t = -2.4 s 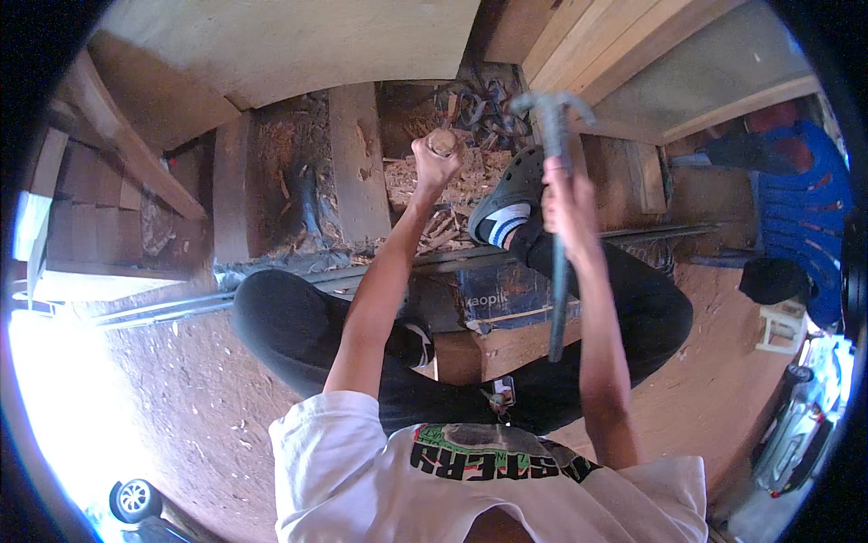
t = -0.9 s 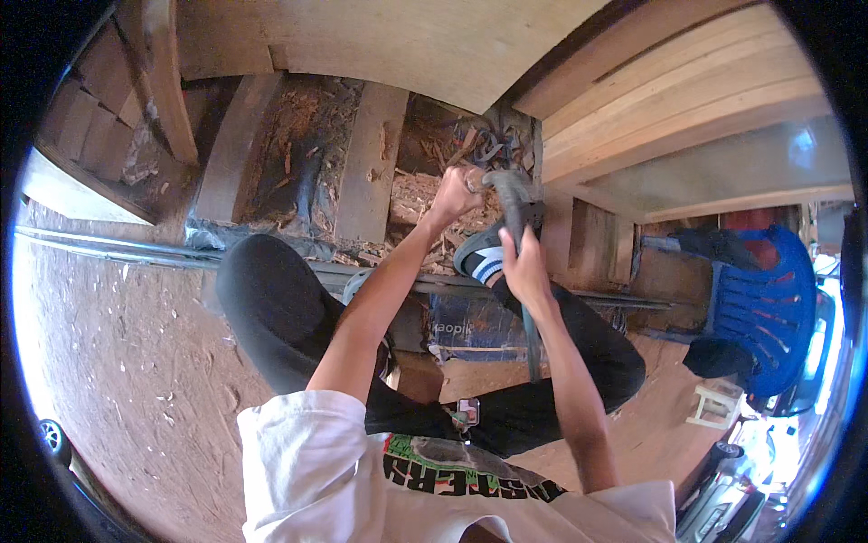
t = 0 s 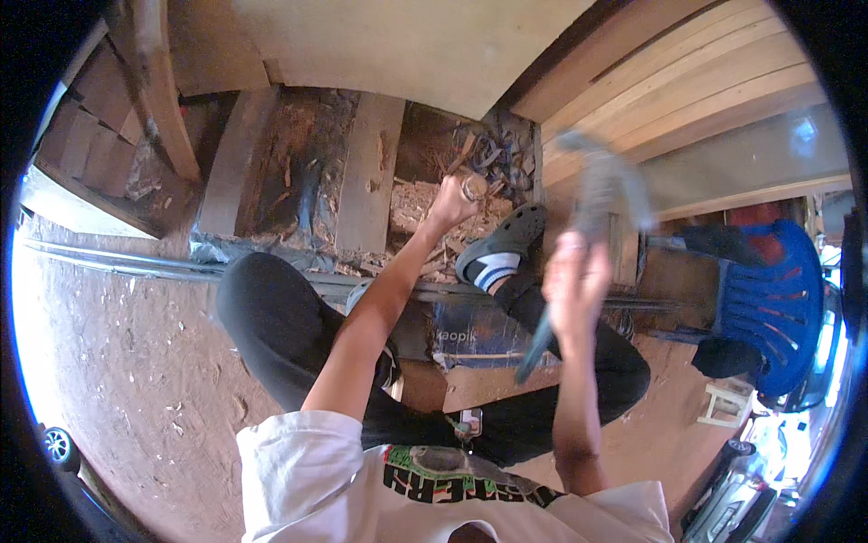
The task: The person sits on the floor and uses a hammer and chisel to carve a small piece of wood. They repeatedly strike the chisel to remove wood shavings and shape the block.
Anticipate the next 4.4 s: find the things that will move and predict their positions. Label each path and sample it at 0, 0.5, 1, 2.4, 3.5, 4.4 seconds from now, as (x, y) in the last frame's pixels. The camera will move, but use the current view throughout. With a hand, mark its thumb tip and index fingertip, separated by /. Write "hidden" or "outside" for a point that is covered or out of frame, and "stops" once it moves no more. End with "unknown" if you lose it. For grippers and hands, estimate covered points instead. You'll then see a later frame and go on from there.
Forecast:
metal claw hammer: (587, 233) (521, 256) (515, 245) (471, 250) (467, 254) (494, 260)
wooden-handled chisel: (471, 189) (469, 189) (465, 191) (474, 144) (452, 156) (466, 142)
left hand: (477, 202)/(476, 191) (478, 199)/(473, 191) (480, 196)/(477, 188) (488, 145)/(479, 143) (476, 142)/(475, 144) (487, 136)/(477, 145)
right hand: (574, 240)/(566, 243) (510, 249)/(506, 261) (513, 229)/(517, 235) (462, 242)/(473, 251) (457, 251)/(467, 259) (489, 244)/(495, 248)

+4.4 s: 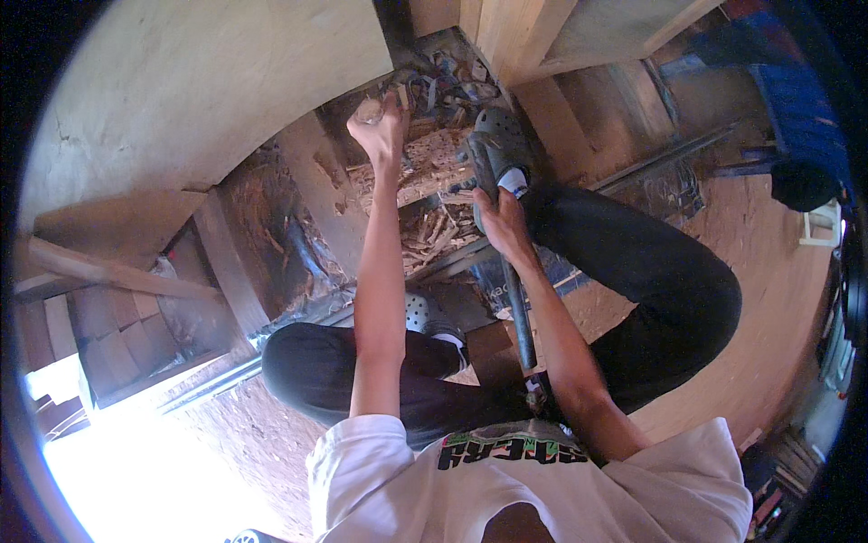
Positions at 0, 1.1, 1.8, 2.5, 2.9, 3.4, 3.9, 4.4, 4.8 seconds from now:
metal claw hammer: (494, 201) (565, 106) (519, 151) (595, 44) (498, 177) (494, 188) (480, 215) stops
wooden-handled chisel: (376, 117) (397, 125) (407, 137) (419, 134) (422, 134) (415, 132) (402, 109) (389, 114) (365, 111)
left hand: (391, 94)/(388, 110) (418, 112)/(412, 126) (429, 131)/(425, 144) (434, 133)/(432, 136) (436, 132)/(432, 135) (435, 121)/(428, 131) (410, 80)/(409, 87) (394, 77)/(393, 85) (377, 82)/(380, 94)
right hand: (476, 191)/(491, 185) (544, 123)/(544, 136) (504, 182)/(511, 181) (583, 80)/(577, 103) (467, 173)/(487, 167) (472, 181)/(489, 180) (465, 211)/(480, 216) (465, 208)/(478, 212) (465, 207)/(480, 209)

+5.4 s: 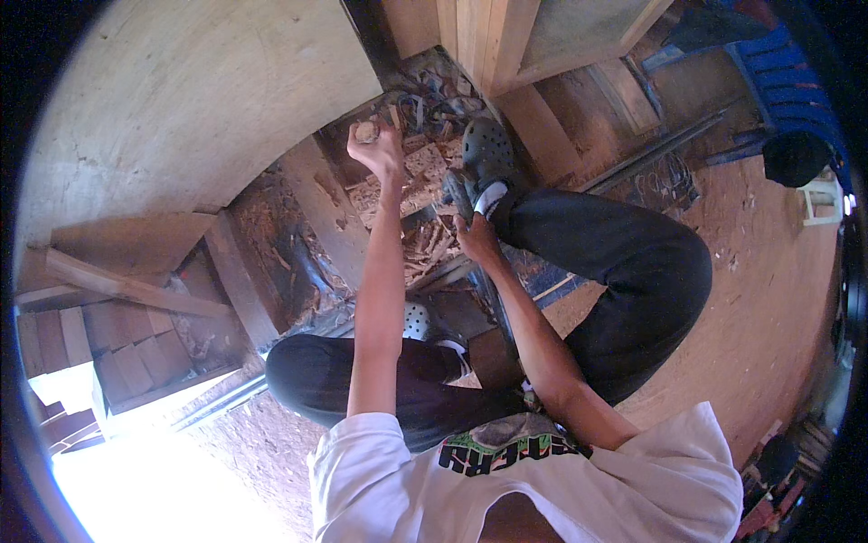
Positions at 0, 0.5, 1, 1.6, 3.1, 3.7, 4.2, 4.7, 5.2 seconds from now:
metal claw hammer: (469, 221) (482, 202) (478, 27) (406, 54) (496, 218) (429, 219) (423, 222) (435, 227) (484, 242)
wooden-handled chisel: (369, 136) (393, 124) (395, 128) (400, 128) (342, 158) (285, 231) (209, 278) (217, 273) (292, 218)
left hand: (377, 116)/(376, 124) (412, 112)/(410, 118) (415, 118)/(412, 128) (416, 122)/(414, 128) (354, 135)/(355, 146) (284, 205)/(286, 216) (216, 245)/(216, 263) (227, 244)/(226, 259) (295, 189)/(297, 201)
right hand: (454, 218)/(473, 216) (464, 194)/(471, 193) (445, 59)/(458, 85) (373, 67)/(410, 85) (476, 210)/(488, 224) (414, 219)/(430, 219) (402, 228)/(421, 226) (415, 217)/(431, 232) (465, 221)/(478, 238)

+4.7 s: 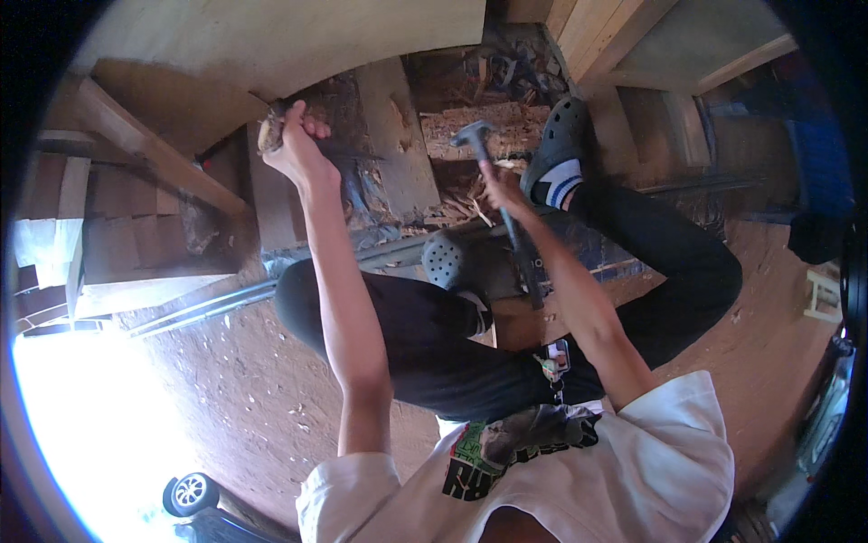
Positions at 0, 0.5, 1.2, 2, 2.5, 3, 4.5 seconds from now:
metal claw hammer: (494, 179) (539, 206) (553, 212) (568, 210) (550, 192) (616, 125) (766, 69)
wooden-handled chisel: (278, 133) (384, 106) (497, 77) (510, 81) (508, 88) (503, 80) (529, 93)
left hand: (302, 107)/(296, 120) (398, 79)/(396, 92) (525, 70)/(516, 79) (537, 89)/(530, 93) (533, 87)/(517, 91) (523, 77)/(519, 86) (545, 94)/(539, 99)
right hand: (479, 163)/(486, 183) (529, 180)/(533, 201) (551, 183)/(550, 205) (565, 184)/(561, 207) (548, 174)/(543, 196) (613, 113)/(607, 142) (756, 65)/(726, 78)

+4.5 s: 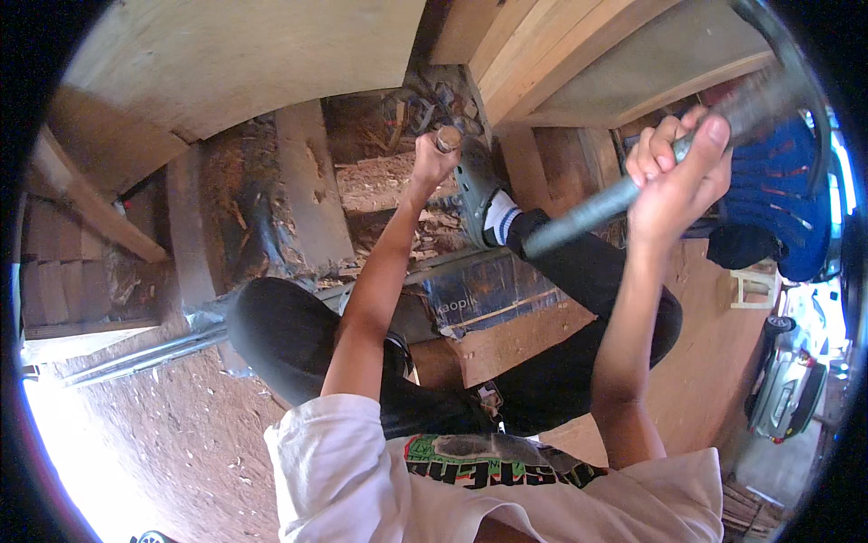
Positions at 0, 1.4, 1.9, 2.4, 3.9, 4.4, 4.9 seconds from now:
metal claw hammer: (698, 136) (473, 217) (505, 224) (511, 235) (505, 258) (501, 261) (517, 265)
wooden-handled chisel: (445, 141) (423, 124) (441, 120) (434, 187) (400, 140) (406, 126) (411, 139)
small chipped wood block: (388, 181) (388, 181) (388, 181) (395, 170) (441, 175) stops
left hand: (461, 142)/(454, 147) (445, 105)/(437, 104) (466, 121)/(458, 114) (455, 166)/(444, 172) (425, 124)/(411, 145) (429, 114)/(422, 128) (434, 129)/(426, 137)
right hand: (689, 134)/(652, 144) (472, 203)/(465, 223) (501, 209)/(492, 229) (509, 222)/(499, 241) (499, 245)/(497, 260) (498, 247)/(492, 265) (515, 248)/(508, 257)

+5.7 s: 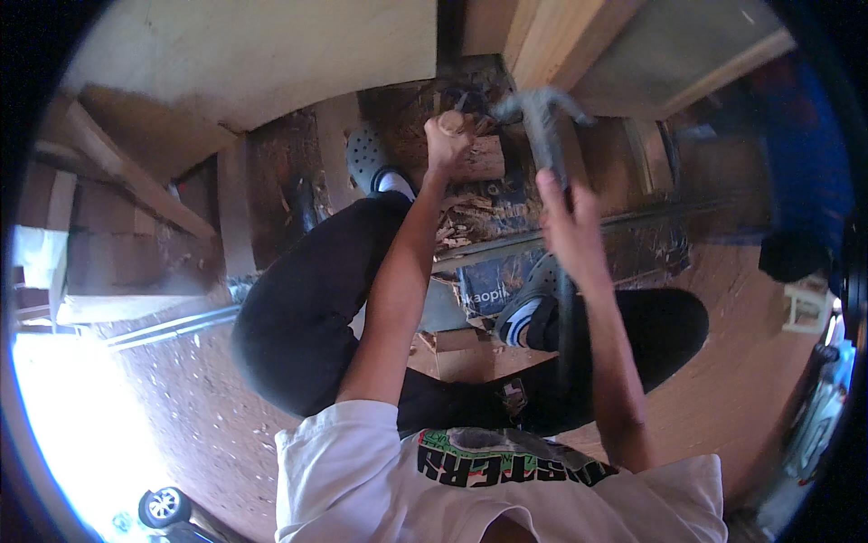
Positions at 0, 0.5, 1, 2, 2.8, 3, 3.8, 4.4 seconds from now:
metal claw hammer: (557, 187) (518, 135) (524, 154) (510, 131) (531, 184) (529, 184) (526, 189) (615, 70)
wooden-handled chisel: (450, 125) (453, 125) (450, 123) (453, 123) (450, 117) (432, 113) (438, 110) (458, 119)
left hand: (474, 118)/(454, 120) (472, 121)/(468, 127) (477, 122)/(470, 128) (480, 122)/(470, 128) (466, 90)/(454, 97) (439, 80)/(440, 86) (454, 101)/(450, 110) (475, 111)/(467, 119)
right hand: (547, 171)/(543, 194) (492, 134)/(514, 140) (494, 133)/(515, 136) (501, 114)/(521, 127) (516, 183)/(529, 186) (514, 181)/(527, 183) (510, 183)/(524, 186) (600, 83)/(598, 103)

